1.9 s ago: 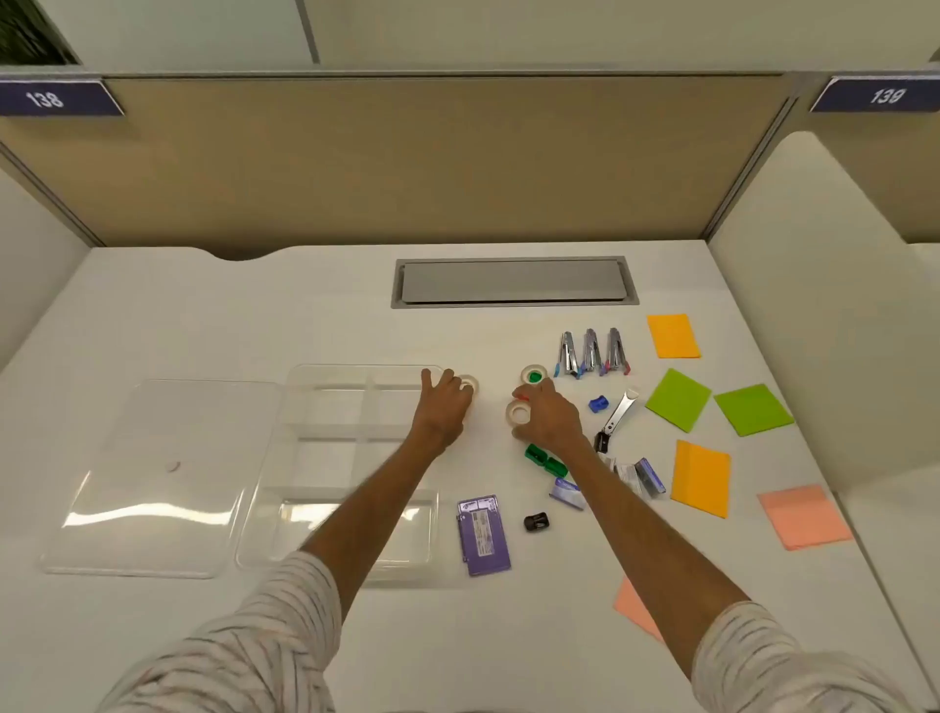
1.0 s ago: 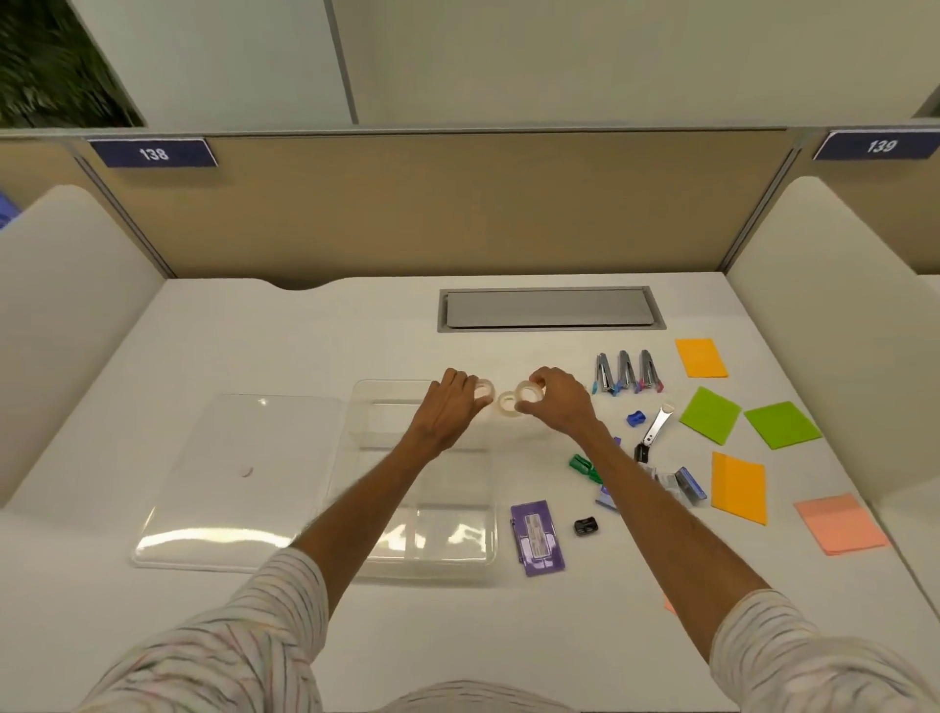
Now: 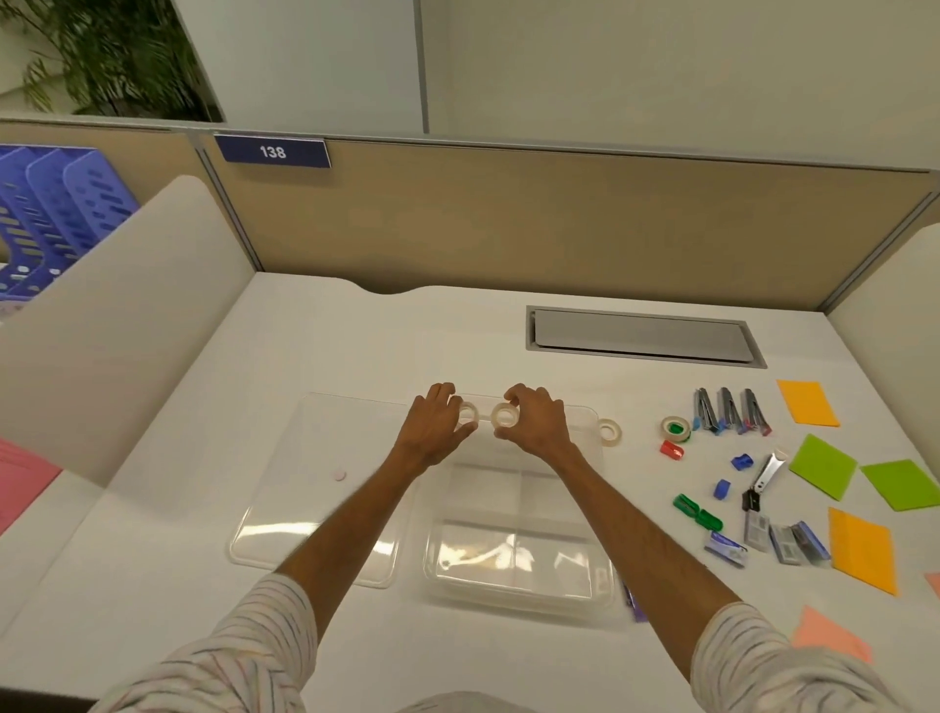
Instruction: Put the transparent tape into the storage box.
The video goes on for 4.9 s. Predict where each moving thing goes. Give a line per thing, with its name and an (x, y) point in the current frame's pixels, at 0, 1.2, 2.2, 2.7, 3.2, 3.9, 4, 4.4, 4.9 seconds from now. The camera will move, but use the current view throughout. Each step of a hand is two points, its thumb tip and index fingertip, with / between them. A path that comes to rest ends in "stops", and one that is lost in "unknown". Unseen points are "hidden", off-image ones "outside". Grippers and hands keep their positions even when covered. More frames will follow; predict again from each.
transparent tape roll: (504, 416) (495, 430) (506, 438) stops
transparent tape roll: (608, 432) (608, 432) (608, 432) (608, 432) (610, 419) (613, 399) (605, 398) (560, 406) (507, 417)
transparent tape roll: (674, 429) (674, 429) (674, 429) (674, 429) (674, 427) (672, 403) (668, 403) (623, 404) (565, 416)
left hand: (475, 419)/(458, 402) (476, 423)/(456, 414) (599, 426)/(593, 409) (612, 432)/(620, 410) (608, 432)/(608, 421) (601, 409)/(609, 376) (594, 407)/(602, 375) (557, 414)/(558, 377) (508, 428)/(504, 397)
right hand: (495, 429)/(510, 398) (489, 432)/(502, 420) (656, 419)/(655, 402) (683, 434)/(697, 408) (668, 429)/(686, 412) (667, 408)/(686, 391) (663, 408)/(682, 390) (617, 412)/(634, 389) (564, 427)/(573, 406)

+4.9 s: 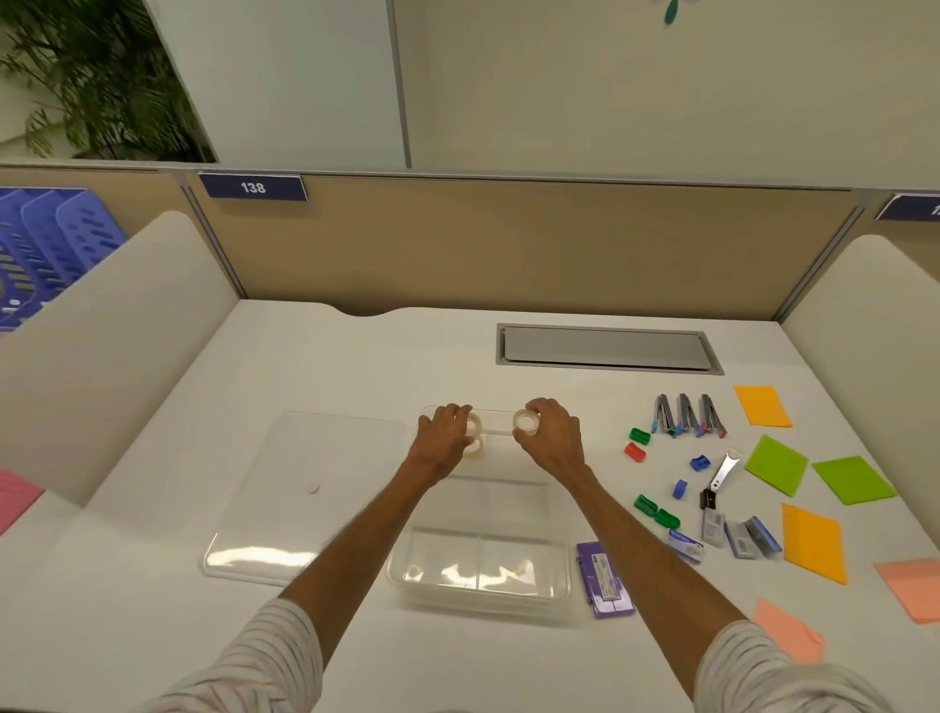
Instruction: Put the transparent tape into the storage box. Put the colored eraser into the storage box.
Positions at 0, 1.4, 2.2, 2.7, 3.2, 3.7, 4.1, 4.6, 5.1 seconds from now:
transparent tape roll: (472, 425) (443, 430) (438, 436) stops
transparent tape roll: (526, 422) (470, 429) (470, 437) stops
small red sharpener: (634, 451) (634, 451) (634, 451) (634, 451) (634, 451) (641, 462) (618, 436) (534, 420) (501, 423)
small blue sharpener: (679, 488) (679, 488) (679, 488) (679, 488) (679, 488) (680, 479) (654, 456) (568, 422) (527, 426)
left hand: (470, 434)/(467, 406) (446, 432)/(436, 405) (508, 451)/(506, 434) (586, 474)/(586, 459) (632, 460)/(638, 439) (633, 459)/(635, 448) (607, 444)/(613, 424) (529, 419)/(525, 410) (503, 420)/(496, 410)
right hand: (522, 431)/(531, 411) (462, 433)/(471, 412) (555, 452)/(560, 439) (652, 488)/(657, 473) (676, 483)/(697, 474) (682, 480)/(683, 468) (656, 454)/(661, 446) (573, 426)/(571, 417) (533, 428)/(534, 418)

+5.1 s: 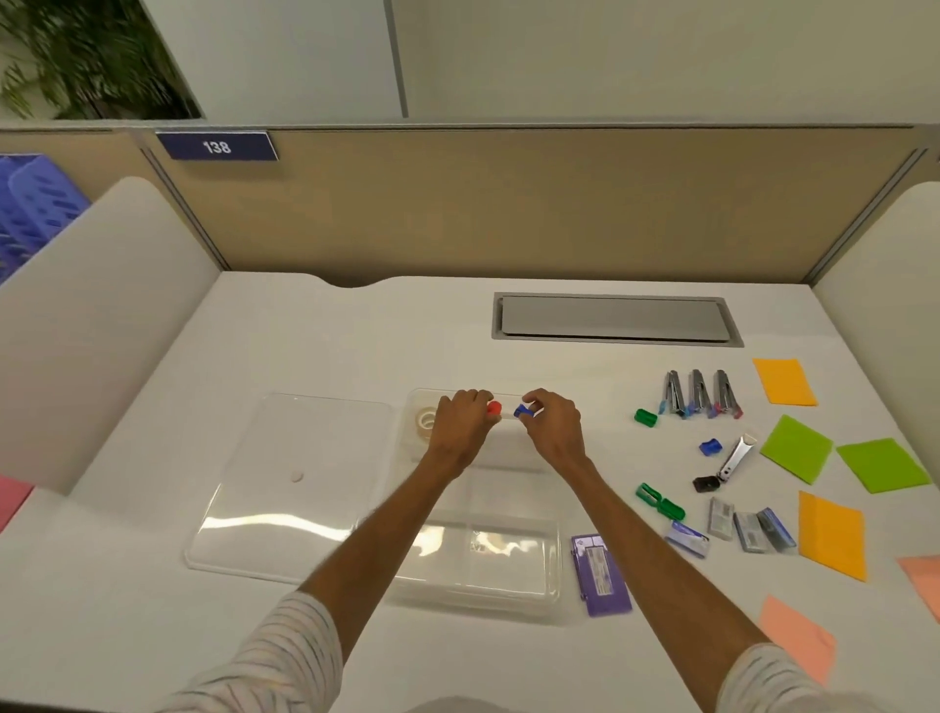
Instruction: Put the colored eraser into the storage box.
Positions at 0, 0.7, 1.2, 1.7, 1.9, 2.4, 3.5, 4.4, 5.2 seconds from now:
small red sharpener: (493, 407) (491, 438) stops
small blue sharpener: (521, 410) (505, 424) stops
small blue sharpener: (709, 447) (709, 447) (709, 447) (709, 447) (709, 447) (708, 447) (601, 416) (517, 447) (517, 447)
small green sharpener: (645, 418) (645, 418) (645, 418) (645, 418) (645, 418) (650, 421) (561, 413) (497, 448) (497, 448)
left hand: (494, 407)/(487, 394) (491, 416)/(482, 400) (528, 413)/(527, 404) (603, 436)/(607, 420) (625, 436)/(628, 412) (647, 421)/(654, 403) (567, 416)/(565, 401) (495, 427)/(486, 399) (603, 471)/(607, 455)
right hand: (527, 415)/(529, 403) (522, 418)/(517, 410) (580, 414)/(572, 405) (672, 441)/(675, 424) (700, 445)/(705, 428) (715, 446)/(720, 429) (604, 430)/(608, 408) (522, 434)/(528, 401) (646, 491)/(652, 463)

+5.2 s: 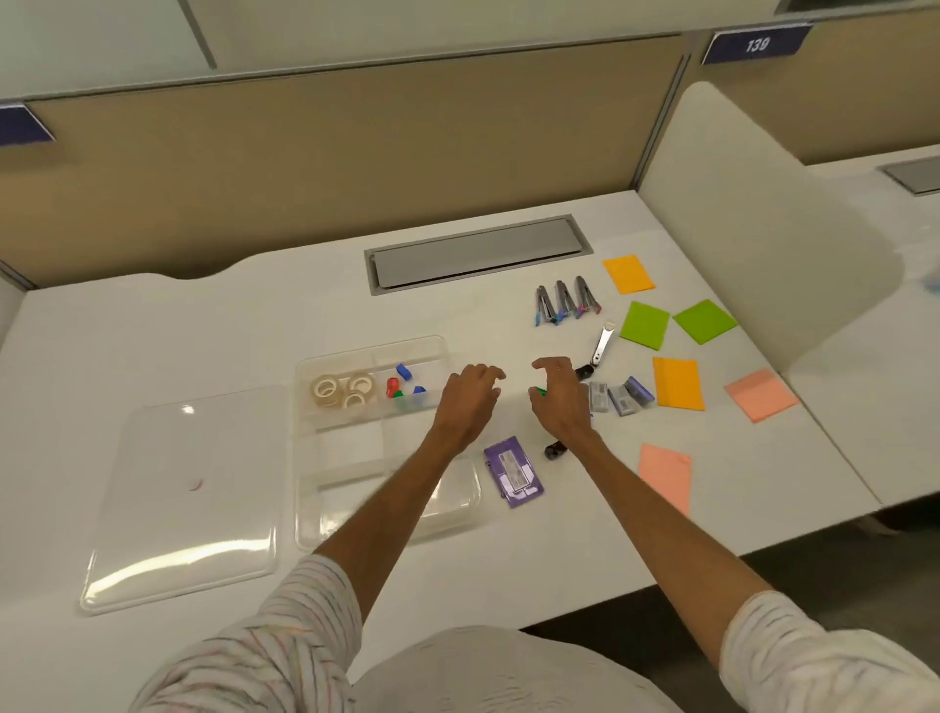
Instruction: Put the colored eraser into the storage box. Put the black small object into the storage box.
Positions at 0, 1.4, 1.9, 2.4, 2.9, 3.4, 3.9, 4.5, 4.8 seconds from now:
small green sharpener: hidden (520, 377) (438, 348) (414, 394) stops
small green sharpener: hidden (541, 376) (466, 347) (420, 370) stops
small black sharpener: (585, 372) (585, 372) (585, 372) (585, 372) (585, 372) (585, 372) (585, 372) (574, 377) (546, 374)
left hand: (498, 384)/(499, 370) (510, 386)/(519, 363) (428, 355)/(426, 330) (394, 373)/(378, 347) (417, 376)/(417, 356) (517, 381)/(521, 367) (576, 377)/(579, 361) (570, 379)/(573, 378) (534, 376)/(541, 372)
right hand: (537, 390)/(537, 366) (548, 376)/(544, 365) (468, 349)/(467, 335) (415, 366)/(418, 343) (471, 366)/(467, 355) (576, 379)/(572, 368) (618, 389)/(615, 379) (563, 461)/(562, 439) (565, 442)/(571, 428)

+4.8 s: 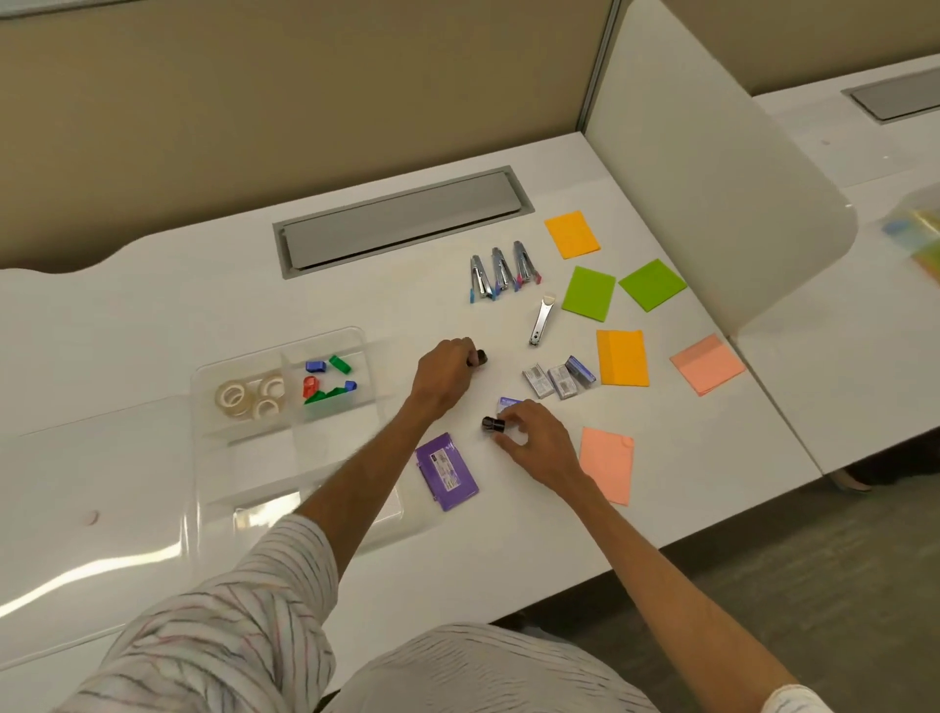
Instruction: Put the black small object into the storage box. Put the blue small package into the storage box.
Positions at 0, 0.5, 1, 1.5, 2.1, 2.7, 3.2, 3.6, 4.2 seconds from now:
small black sharpener: (477, 357) (376, 342) (303, 362) (327, 376) stops
small black sharpener: (492, 423) (417, 365) (334, 354) (356, 376) stops
small blue and white package: (510, 404) (510, 404) (510, 404) (510, 404) (510, 404) (510, 404) (521, 407) (493, 398) (380, 375)
small blue and white package: (538, 381) (538, 381) (538, 381) (538, 381) (538, 381) (538, 381) (536, 379) (528, 375) (429, 344)
left hand: (461, 364)/(469, 358) (368, 354)/(373, 334) (295, 381)/(296, 364) (295, 378)/(292, 347) (399, 380)/(399, 362) (508, 428)/(491, 386) (532, 416)/(502, 390) (496, 413)/(484, 383) (390, 395)/(375, 353)
right hand: (495, 435)/(503, 418) (415, 377)/(424, 364) (328, 368)/(339, 354) (360, 360)/(369, 341) (454, 373)/(458, 356) (532, 388)/(550, 365) (533, 388)/(550, 367) (527, 383)/(540, 367) (431, 357)/(438, 342)

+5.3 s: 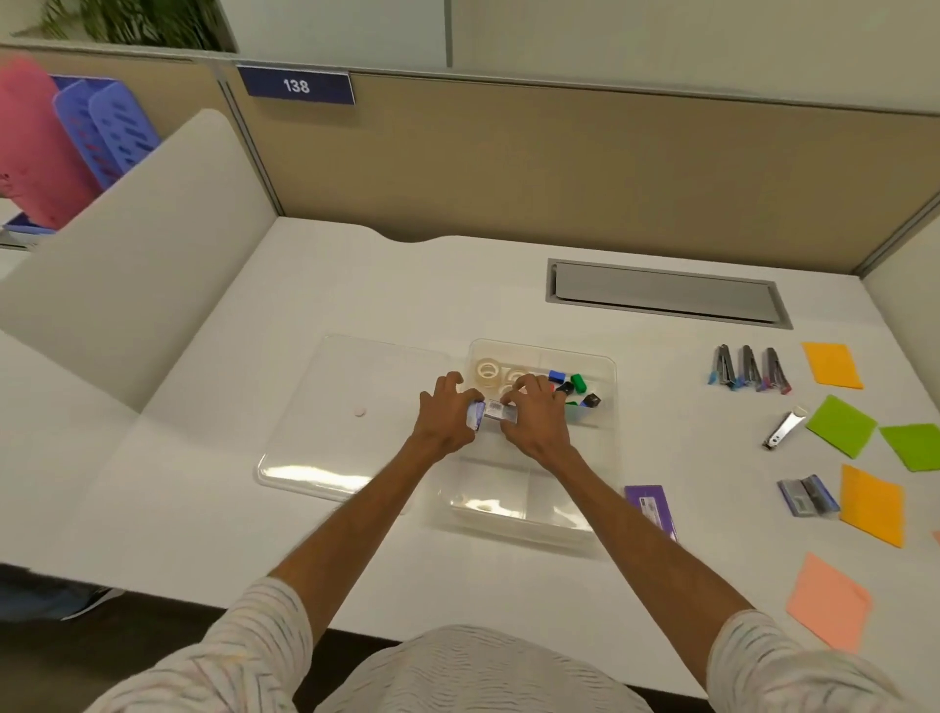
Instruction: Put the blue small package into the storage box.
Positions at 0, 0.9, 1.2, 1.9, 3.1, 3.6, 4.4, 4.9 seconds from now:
small blue and white package: (797, 498) (797, 498) (797, 498) (797, 498) (730, 439) (565, 398) (490, 425) (505, 418)
small blue and white package: (821, 495) (821, 495) (821, 495) (821, 495) (767, 435) (611, 386) (517, 410) (514, 440)
left hand: (471, 424)/(477, 397) (501, 423)/(512, 394) (562, 436)/(580, 410) (783, 519)/(751, 466) (737, 458)/(727, 420) (571, 413)/(565, 381) (490, 441)/(491, 406) (502, 420)/(500, 399)
right hand: (508, 417)/(506, 401) (558, 411)/(555, 404) (641, 437)/(633, 427) (842, 508)/(854, 498) (791, 451)/(790, 448) (632, 400)/(630, 397) (530, 415)/(535, 411) (563, 415)/(564, 406)

